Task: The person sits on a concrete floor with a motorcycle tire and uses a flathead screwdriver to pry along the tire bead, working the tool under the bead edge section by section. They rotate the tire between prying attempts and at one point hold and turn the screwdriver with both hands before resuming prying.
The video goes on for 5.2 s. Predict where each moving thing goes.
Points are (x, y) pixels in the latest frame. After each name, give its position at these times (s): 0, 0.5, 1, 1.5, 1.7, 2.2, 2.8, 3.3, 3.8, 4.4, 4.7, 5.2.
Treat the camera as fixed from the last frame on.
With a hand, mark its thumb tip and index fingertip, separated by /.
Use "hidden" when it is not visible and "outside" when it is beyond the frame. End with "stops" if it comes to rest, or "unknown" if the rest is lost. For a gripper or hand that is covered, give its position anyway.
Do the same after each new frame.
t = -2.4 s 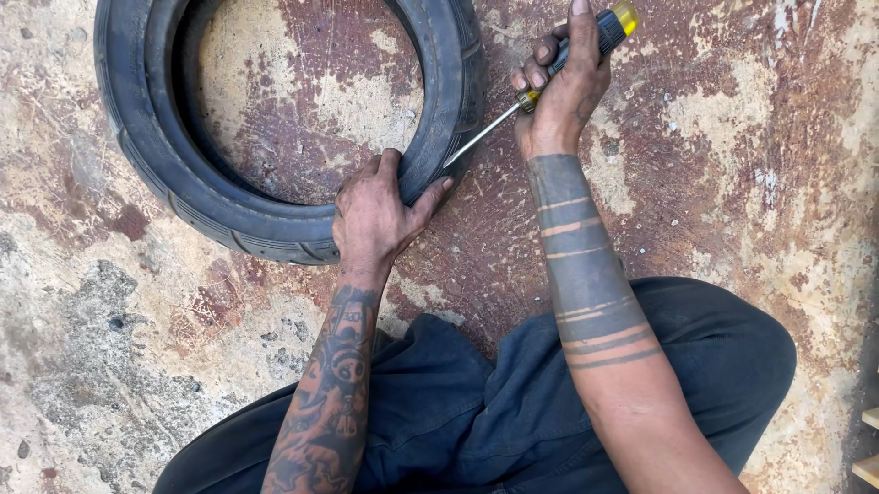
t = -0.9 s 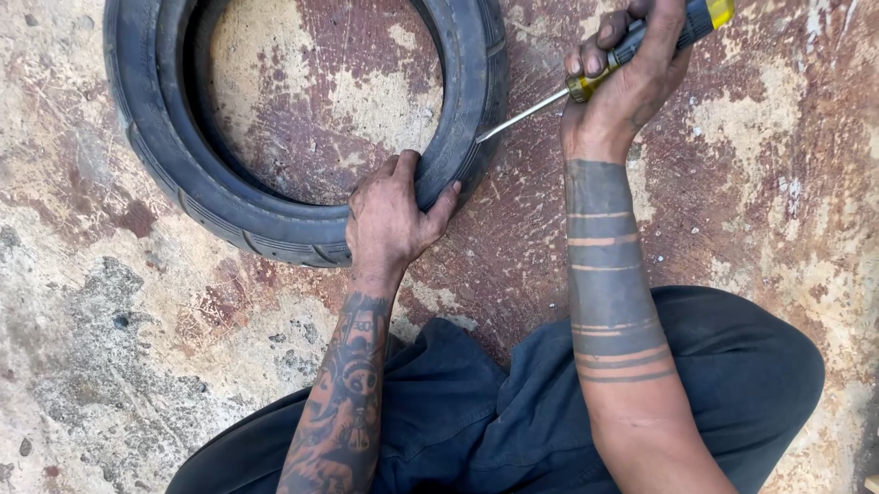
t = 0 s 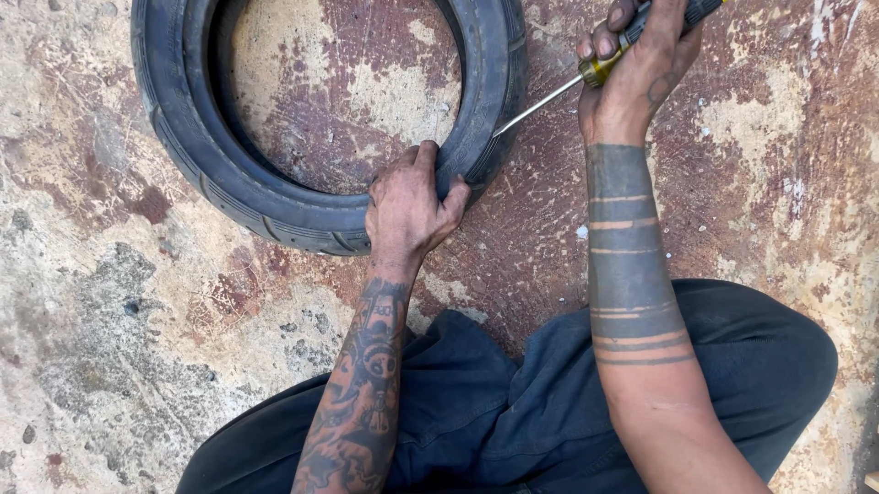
black motorcycle tire: (330, 62) (326, 53) (342, 68) (344, 100) (344, 104) (314, 97) (345, 116) (331, 102) (327, 102) (314, 105) (312, 106) (311, 125)
yellow and black flathead screwdriver: (604, 60) (554, 82) (568, 88) (631, 89) (633, 92) (643, 64) (661, 143) outside (461, 224) (476, 227) (638, 217) (599, 72)
left hand: (458, 181)/(432, 157) (474, 171)/(427, 165) (467, 186)/(429, 161) (457, 156)/(430, 159) (482, 169)/(434, 155) (420, 236)/(373, 156) (416, 244)/(369, 187) (436, 224)/(389, 173) (433, 232)/(386, 178) (424, 226)/(378, 176) (435, 221)/(379, 171) (432, 231)/(380, 180)
right hand: outside (600, 15)/(573, 41) (637, 15)/(605, 27) (737, 29)/(706, 31) (746, 39)/(714, 38) (703, 56)/(699, 45) (676, 115)/(651, 105) (693, 108)/(672, 68) (475, 197)/(478, 175) (494, 250)/(498, 231) (654, 268)/(624, 254) (591, 118)/(550, 128)

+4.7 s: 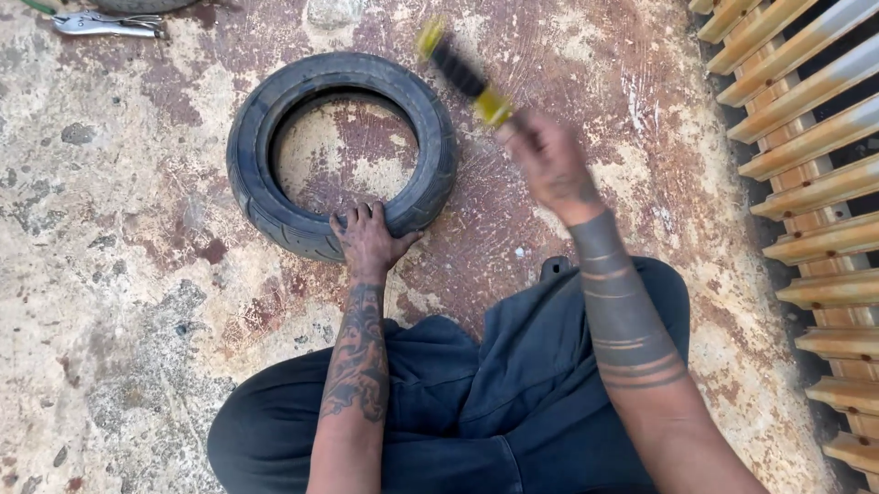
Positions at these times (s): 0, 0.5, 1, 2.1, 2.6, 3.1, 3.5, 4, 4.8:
black motorcycle tire: (342, 155) (341, 164) (330, 159) (330, 159) (330, 165) (331, 169) (307, 167) (307, 167) (315, 161)
yellow and black flathead screwdriver: (494, 110) (501, 127) (495, 120) (524, 105) (500, 130) (441, 174) (383, 169) (418, 180) (473, 156)
left hand: (420, 235)/(380, 205) (417, 240)/(381, 208) (408, 240)/(370, 210) (412, 241)/(380, 214) (414, 248)/(381, 222) (408, 245)/(388, 216) (403, 190)/(399, 181) (406, 210)/(405, 204) (403, 239)/(375, 207)
right hand: (509, 131)/(504, 146) (502, 146)/(487, 170) (484, 155)/(475, 152) (509, 154)/(492, 161) (490, 180)/(466, 199) (433, 210)/(436, 231) (392, 210)/(386, 216) (397, 184)/(406, 160) (466, 151)/(484, 136)

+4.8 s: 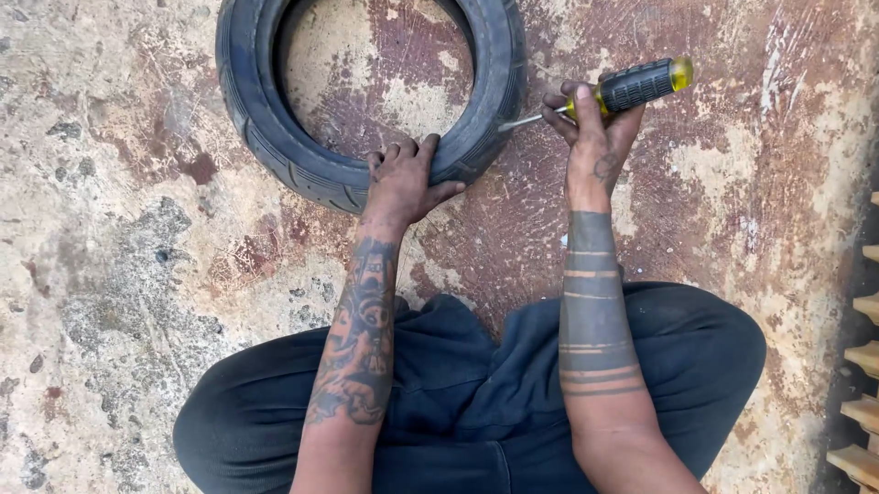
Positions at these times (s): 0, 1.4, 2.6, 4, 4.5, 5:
black motorcycle tire: (371, 66) (371, 63) (368, 63) (355, 70) (350, 94) (416, 73)
yellow and black flathead screwdriver: (591, 102) (595, 101) (590, 96) (541, 111) outside (581, 107)
left hand: (464, 190)/(434, 138) (466, 183)/(433, 135) (464, 176)/(432, 136) (465, 164)/(424, 149) (460, 180)/(428, 151) (440, 197)/(405, 150)
right hand: (585, 93)/(616, 73) (592, 93)/(604, 85) (581, 93)/(602, 75) (521, 106)/(537, 90) outside/(877, 98) (591, 147)/(584, 141)

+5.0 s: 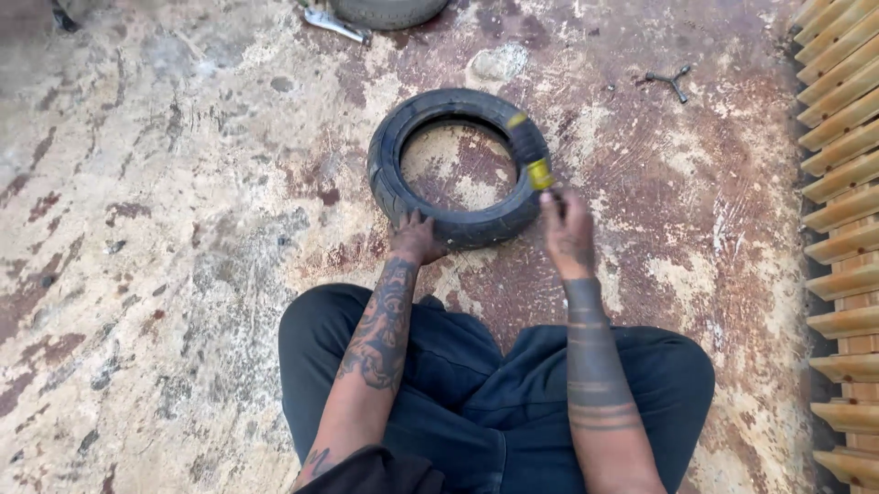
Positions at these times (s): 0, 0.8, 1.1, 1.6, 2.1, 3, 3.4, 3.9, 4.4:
black motorcycle tire: (457, 167) (446, 159) (442, 152) (439, 157) (440, 165) (425, 161) (435, 157) (434, 167) (447, 165)
yellow and black flathead screwdriver: (541, 178) (589, 230) (528, 184) (511, 197) (506, 217) (615, 202) (487, 219) (488, 215) (509, 233)
left hand: (449, 251)/(434, 219) (466, 252)/(443, 204) (468, 254)/(445, 205) (470, 254)/(448, 204) (470, 255)/(449, 204) (463, 241)/(440, 210) (438, 245)/(423, 203) (441, 245)/(419, 210) (467, 251)/(451, 216)
right hand: (545, 197)/(543, 201) (563, 224)/(545, 229) (525, 229)/(522, 225) (510, 229)/(507, 243) (507, 248)/(506, 251) (568, 224)/(533, 227) (474, 262)/(484, 269) (494, 229)/(486, 242) (502, 255)/(505, 271)

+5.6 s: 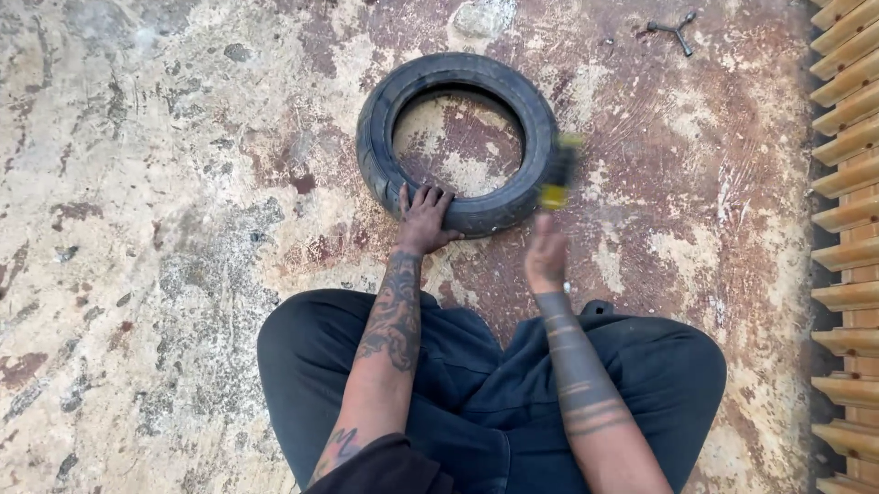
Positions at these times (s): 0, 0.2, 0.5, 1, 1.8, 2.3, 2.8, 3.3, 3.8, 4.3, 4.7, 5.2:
black motorcycle tire: (457, 144) (451, 146) (452, 136) (448, 135) (449, 147) (452, 147) (447, 163) (447, 162) (438, 164) (426, 153) (420, 161) (422, 163)
yellow and black flathead screwdriver: (552, 198) (500, 207) (645, 221) (621, 184) (546, 198) (498, 212) (479, 250) (487, 256) (585, 187) (542, 170) stops
left hand: (460, 237)/(451, 195) (458, 234)/(450, 194) (455, 237)/(450, 196) (458, 238)/(449, 196) (450, 243)/(442, 198) (452, 246)/(444, 203) (455, 250)/(445, 210) (463, 261)/(447, 213) (458, 260)/(438, 218) (451, 250)/(439, 212) stops
right hand: (556, 231)/(541, 237) (498, 228)/(501, 250) (584, 229)/(562, 235) (578, 220)/(547, 233) (546, 219)/(528, 225) (498, 240)/(494, 249) (488, 280)/(480, 276) (496, 270)/(492, 275) (532, 189)/(517, 203) (499, 179)/(493, 188) (504, 187)/(502, 198) (506, 186)/(502, 198)

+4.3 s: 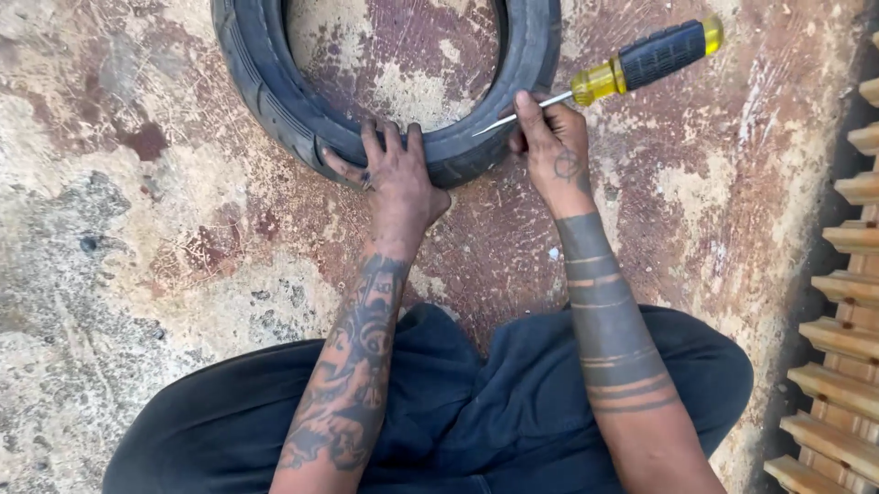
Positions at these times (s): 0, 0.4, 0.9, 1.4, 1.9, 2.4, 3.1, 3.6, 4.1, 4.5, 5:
black motorcycle tire: (387, 27) (380, 45) (383, 49) (383, 51) (384, 51) (385, 53) (386, 55) (386, 52) (395, 40) (388, 29) (388, 29)
yellow and black flathead screwdriver: (597, 82) (588, 71) (587, 74) (591, 76) (590, 86) (583, 88) (564, 105) (548, 115) (604, 81) (566, 93) (570, 66)
left hand: (437, 188)/(415, 128) (432, 190)/(413, 124) (435, 189)/(416, 122) (439, 190)/(416, 121) (438, 187)/(419, 123) (436, 186)/(421, 124) (449, 183)/(419, 125) (456, 170)/(420, 123) (433, 169)/(429, 114) (446, 140)/(447, 138) (455, 143)/(458, 161)
right hand: (521, 99)/(507, 106) (521, 97)/(516, 112) (524, 93)/(515, 112) (526, 93)/(519, 110) (530, 97)/(517, 118) (517, 107)/(508, 123) (490, 126)/(485, 141) (469, 133)/(459, 146) (526, 90)/(500, 111) (468, 111)/(454, 115) (522, 86)/(505, 93)

